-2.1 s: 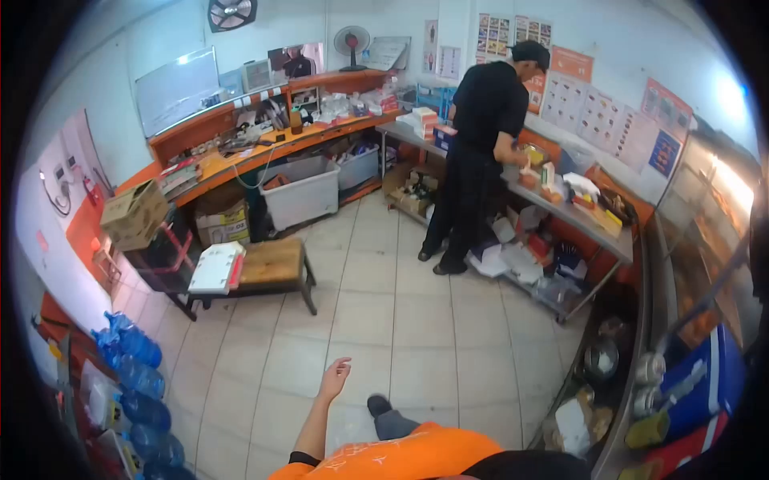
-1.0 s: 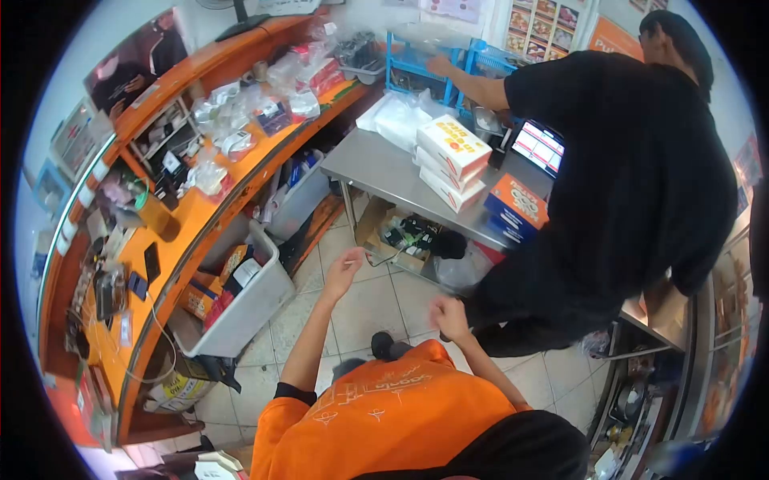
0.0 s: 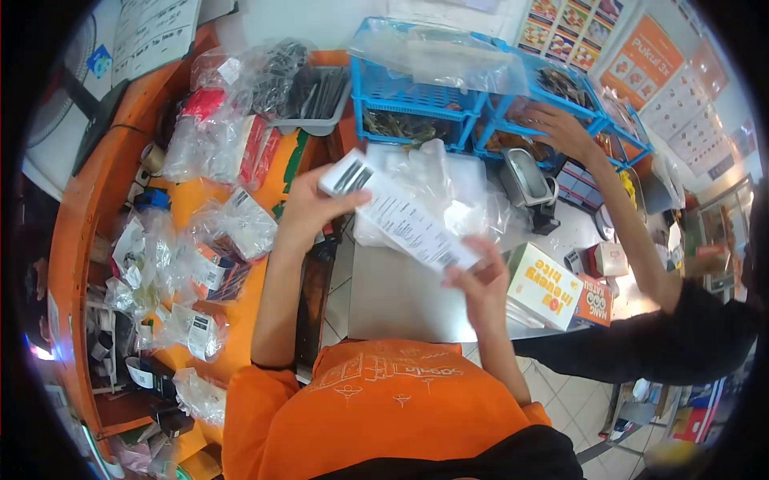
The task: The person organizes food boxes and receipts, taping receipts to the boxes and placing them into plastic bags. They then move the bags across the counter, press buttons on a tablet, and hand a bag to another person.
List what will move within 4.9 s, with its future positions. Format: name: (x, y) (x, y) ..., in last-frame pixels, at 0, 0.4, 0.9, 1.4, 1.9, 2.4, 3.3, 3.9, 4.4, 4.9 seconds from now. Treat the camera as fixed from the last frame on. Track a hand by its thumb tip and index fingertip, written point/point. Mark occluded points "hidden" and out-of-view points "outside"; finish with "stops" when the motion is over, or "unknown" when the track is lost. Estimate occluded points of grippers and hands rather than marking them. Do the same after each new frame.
long white printed receipt: (399, 216) (459, 186) (548, 213) (397, 334) (279, 365) (243, 339) (231, 335) (252, 339) (242, 334) (177, 419)
left hand: (367, 196)/(364, 178) (464, 120)/(490, 107) (541, 140)/(559, 128) (360, 304)/(357, 286) (242, 345)/(252, 333) (244, 329)/(252, 331) (237, 325)/(234, 322) (256, 333)/(254, 330) (245, 331)/(242, 325) (173, 411)/(179, 406)
right hand: (451, 268)/(465, 244) (447, 274)/(444, 268) (550, 233)/(565, 221) (562, 212)/(568, 204) (519, 225)/(523, 194) (332, 328)/(326, 325) (325, 344)/(329, 340) (321, 341)/(321, 339) (288, 326)/(276, 320) (176, 381)/(170, 381)

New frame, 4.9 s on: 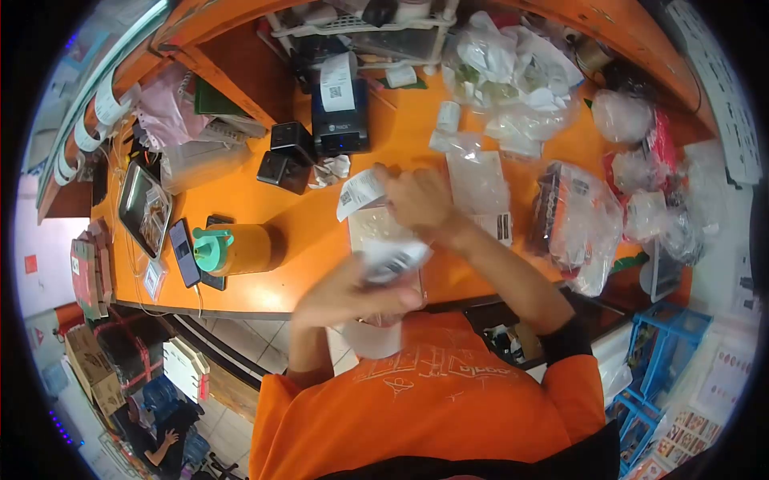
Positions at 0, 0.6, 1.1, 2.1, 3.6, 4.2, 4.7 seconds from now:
long white printed receipt: (384, 282) (340, 250) hidden hidden (646, 212) (542, 133) (633, 195)
bagged red and white box with curled receipt: (380, 234) (388, 268) (397, 274) (344, 289) (380, 236) stops
bagged long red and white box: (645, 216) (645, 216) (645, 216) (648, 211) (658, 223) (574, 163) (640, 165)
bagged white box with red side and label: hidden hidden hidden hidden (688, 207) (642, 216) (634, 216)
left hand: (415, 291)/(412, 276) (377, 256)/(339, 232) (388, 286)/(352, 252) (353, 261)/(338, 241) (658, 205)/(647, 190) (553, 136)/(536, 133) (643, 182)/(633, 176)
right hand: (397, 194)/(389, 179) (408, 282)/(392, 274) (411, 296)/(410, 261) (630, 217)/(661, 218) (658, 245)/(668, 235) (651, 226)/(654, 212) (650, 177)/(652, 177)

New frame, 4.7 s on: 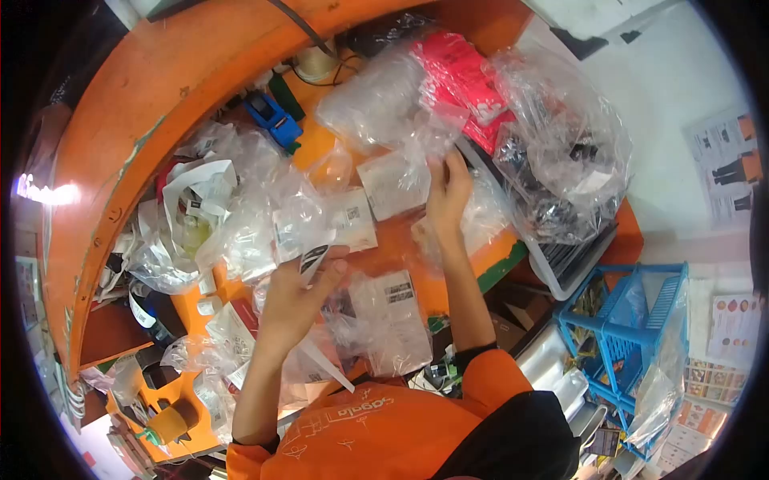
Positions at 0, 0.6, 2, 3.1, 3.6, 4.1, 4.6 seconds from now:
long white printed receipt: (312, 300) hidden (122, 464) outside outside outside outside
bagged small red and white box: (399, 178) (392, 247) (45, 181) hidden hidden hidden hidden
left hand: (329, 260)/(329, 246) (368, 241)/(367, 221) unknown
right hand: (430, 168)/(436, 163) (408, 262)/(416, 244) unknown

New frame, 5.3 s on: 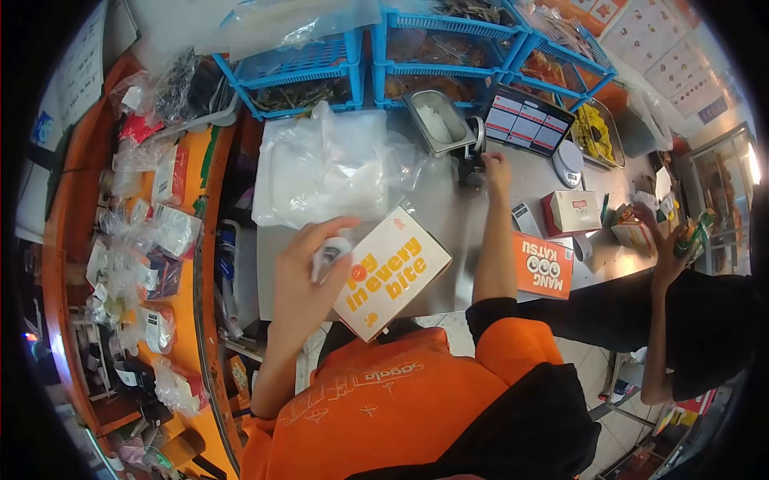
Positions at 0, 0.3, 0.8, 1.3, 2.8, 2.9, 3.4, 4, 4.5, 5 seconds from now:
long white printed receipt: (329, 258) (231, 286) (268, 275) (371, 276) (378, 275) (377, 278) (374, 291) (374, 286) (377, 272) (368, 279)
left hand: (362, 263)/(344, 221) (258, 271)/(289, 253) (304, 262)/(320, 252) (400, 256)/(403, 222) (387, 242)/(397, 200) (396, 252)/(416, 222) (389, 280)/(417, 243) (333, 323)/(330, 323) (346, 322)/(346, 323) (359, 322)/(367, 320)
right hand: (485, 149)/(486, 158) (490, 151)/(489, 159) (486, 177)/(488, 177) (464, 233)/(458, 233) (430, 241)/(425, 242) (425, 245)/(423, 248) (427, 251)/(447, 248) (483, 162)/(487, 166) (479, 182)/(483, 183) (477, 184)/(477, 188)

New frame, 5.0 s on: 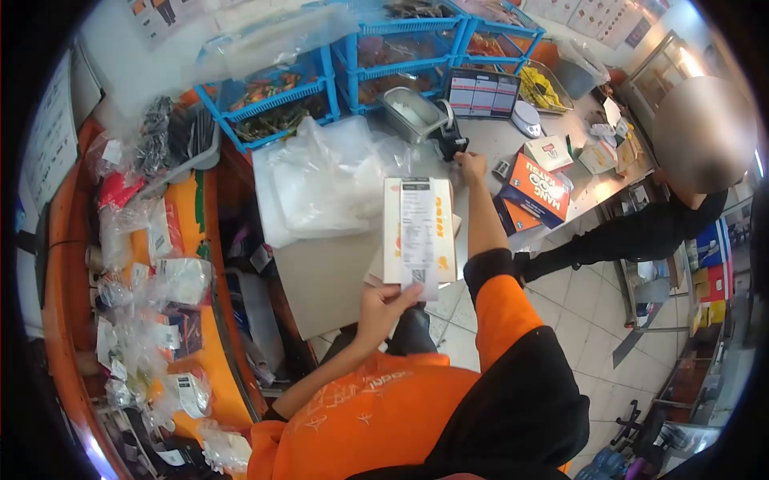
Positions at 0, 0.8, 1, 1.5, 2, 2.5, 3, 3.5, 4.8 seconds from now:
long white printed receipt: (417, 238) (417, 231) (416, 233) (416, 237) (417, 241) (450, 222) (465, 197) stops
stack of white food boxes with yellow lettering: (419, 233) (419, 233) (419, 233) (422, 236) (424, 241) (450, 222) (456, 211) stops
large empty clear plastic bag: hidden hidden hidden hidden hidden hidden (337, 175) (320, 193) (316, 179)
left hand: (415, 289)/(417, 288) (405, 294)/(413, 288) (393, 296)/(400, 301) (412, 226)/(400, 190) (417, 238)/(410, 202) (422, 219)/(412, 216) (320, 187)/(312, 179) (322, 186)/(320, 171) (254, 211)/(259, 209)
right hand: (459, 156)/(459, 159) (468, 265)/(464, 279) (415, 288)/(408, 297) (442, 262)/(454, 241) (408, 292)/(450, 254) (464, 252)/(446, 241) (360, 253)/(354, 232) (342, 221)/(338, 214) (315, 200)/(318, 193)

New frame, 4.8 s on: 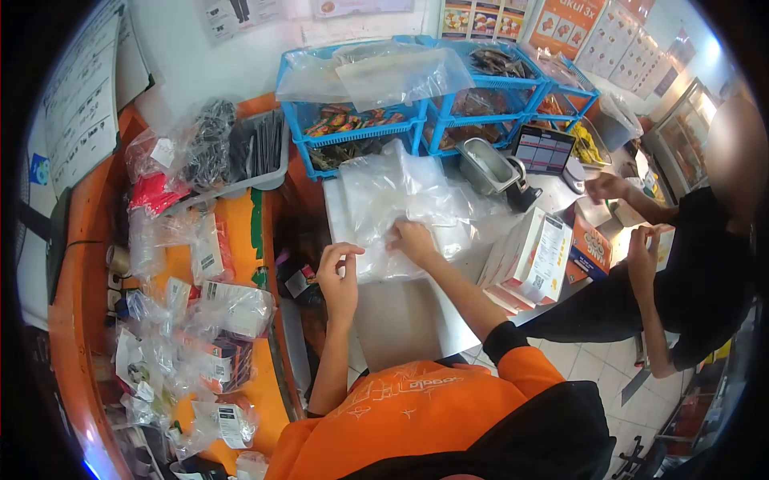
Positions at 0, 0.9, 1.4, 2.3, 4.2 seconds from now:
large empty clear plastic bag: (396, 222) (426, 224) (478, 370) (474, 369) (469, 380)
left hand: (353, 254)/(360, 253) (413, 259)/(395, 222) (308, 395)/(358, 302) (436, 365)/(421, 343) (363, 401)/(379, 364)
right hand: (394, 242)/(398, 236) (437, 135)/(419, 145) (632, 324)/(612, 323) (523, 357)/(522, 357) (551, 379)/(558, 352)

